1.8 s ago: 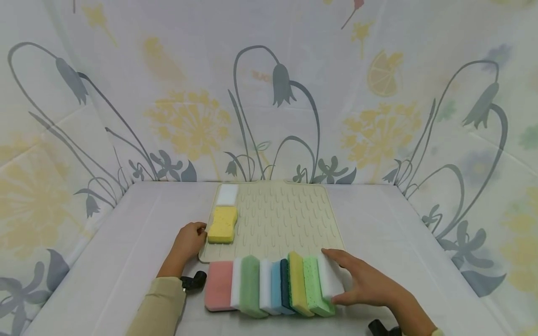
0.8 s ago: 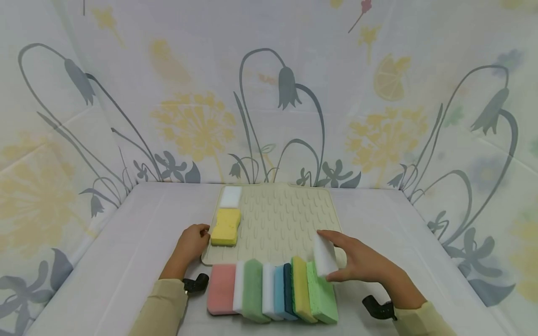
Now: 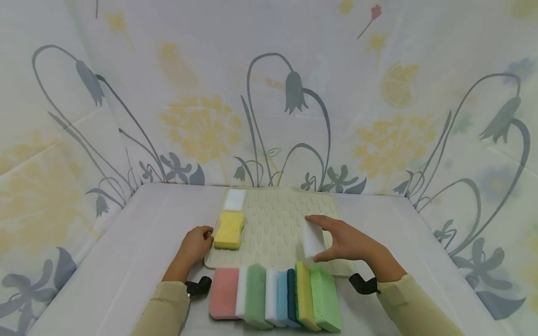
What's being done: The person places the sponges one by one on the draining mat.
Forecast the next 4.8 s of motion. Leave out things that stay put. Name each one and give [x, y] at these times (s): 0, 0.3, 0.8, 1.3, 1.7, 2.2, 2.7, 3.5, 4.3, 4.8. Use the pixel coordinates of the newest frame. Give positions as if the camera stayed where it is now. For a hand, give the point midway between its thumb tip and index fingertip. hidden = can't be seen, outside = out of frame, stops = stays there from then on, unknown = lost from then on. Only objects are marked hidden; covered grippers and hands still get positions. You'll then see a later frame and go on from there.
white sponge: [313, 239] [307, 233] [299, 222] [290, 214] [283, 209] [274, 204] [269, 200] [258, 197] hidden hidden
right hand: [311, 236] [306, 230] [297, 220] [288, 213] [280, 208] [272, 203] [268, 198] [257, 195] unknown

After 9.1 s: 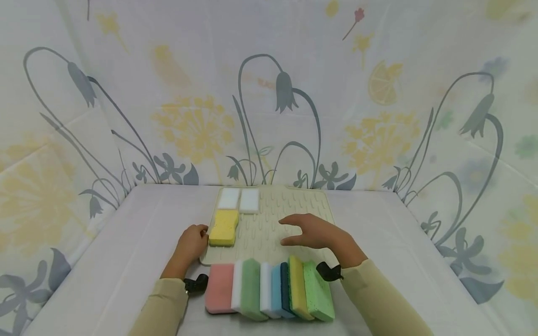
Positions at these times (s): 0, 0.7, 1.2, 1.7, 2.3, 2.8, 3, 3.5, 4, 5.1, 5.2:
light green porous sponge: [319, 291] [319, 291] [319, 291] [319, 291] [319, 291] [316, 285] [315, 285] [315, 283] [315, 279] [312, 261] [310, 259]
right hand: [283, 233] [296, 243] [306, 253] [313, 264] [319, 280] [316, 282] [315, 283] [315, 282] [315, 277] [312, 260] [312, 258]

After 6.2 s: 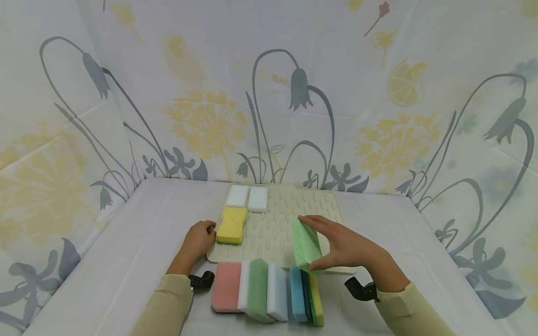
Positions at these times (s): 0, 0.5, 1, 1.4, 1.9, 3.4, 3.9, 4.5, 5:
light green porous sponge: [307, 245] [297, 235] [287, 230] [279, 227] [272, 224] [258, 229] stops
right hand: [305, 241] [294, 232] [285, 227] [277, 223] [269, 219] [255, 223] [254, 226] stops

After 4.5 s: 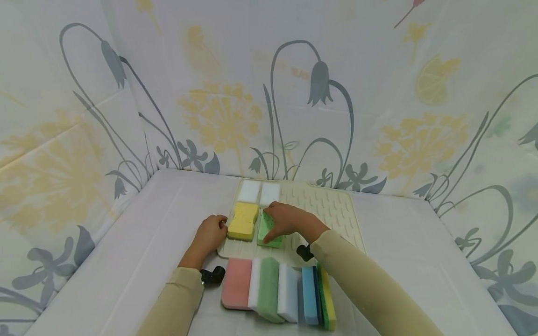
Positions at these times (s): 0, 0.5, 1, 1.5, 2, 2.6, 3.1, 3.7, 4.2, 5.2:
right hand: [265, 225] [265, 225] [267, 224] [274, 225] [283, 227] [294, 231] [303, 236] [317, 245] [328, 246] [341, 281]

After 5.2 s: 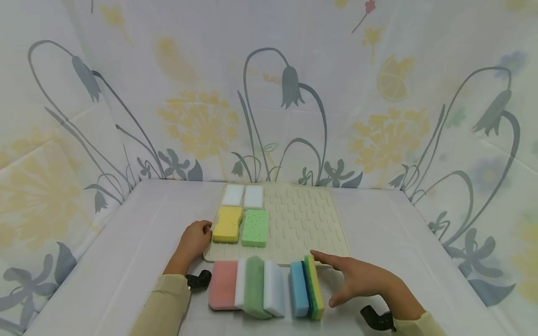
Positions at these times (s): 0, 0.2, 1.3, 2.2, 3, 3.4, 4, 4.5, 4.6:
yellow sponge with green scouring pad: [314, 287] [314, 287] [310, 287] [317, 284] [316, 280] [313, 269] [305, 246] [295, 228] [294, 225]
right hand: [321, 272] [321, 275] [312, 279] [317, 272] [315, 267] [314, 258] [306, 237] [297, 221] [295, 218]

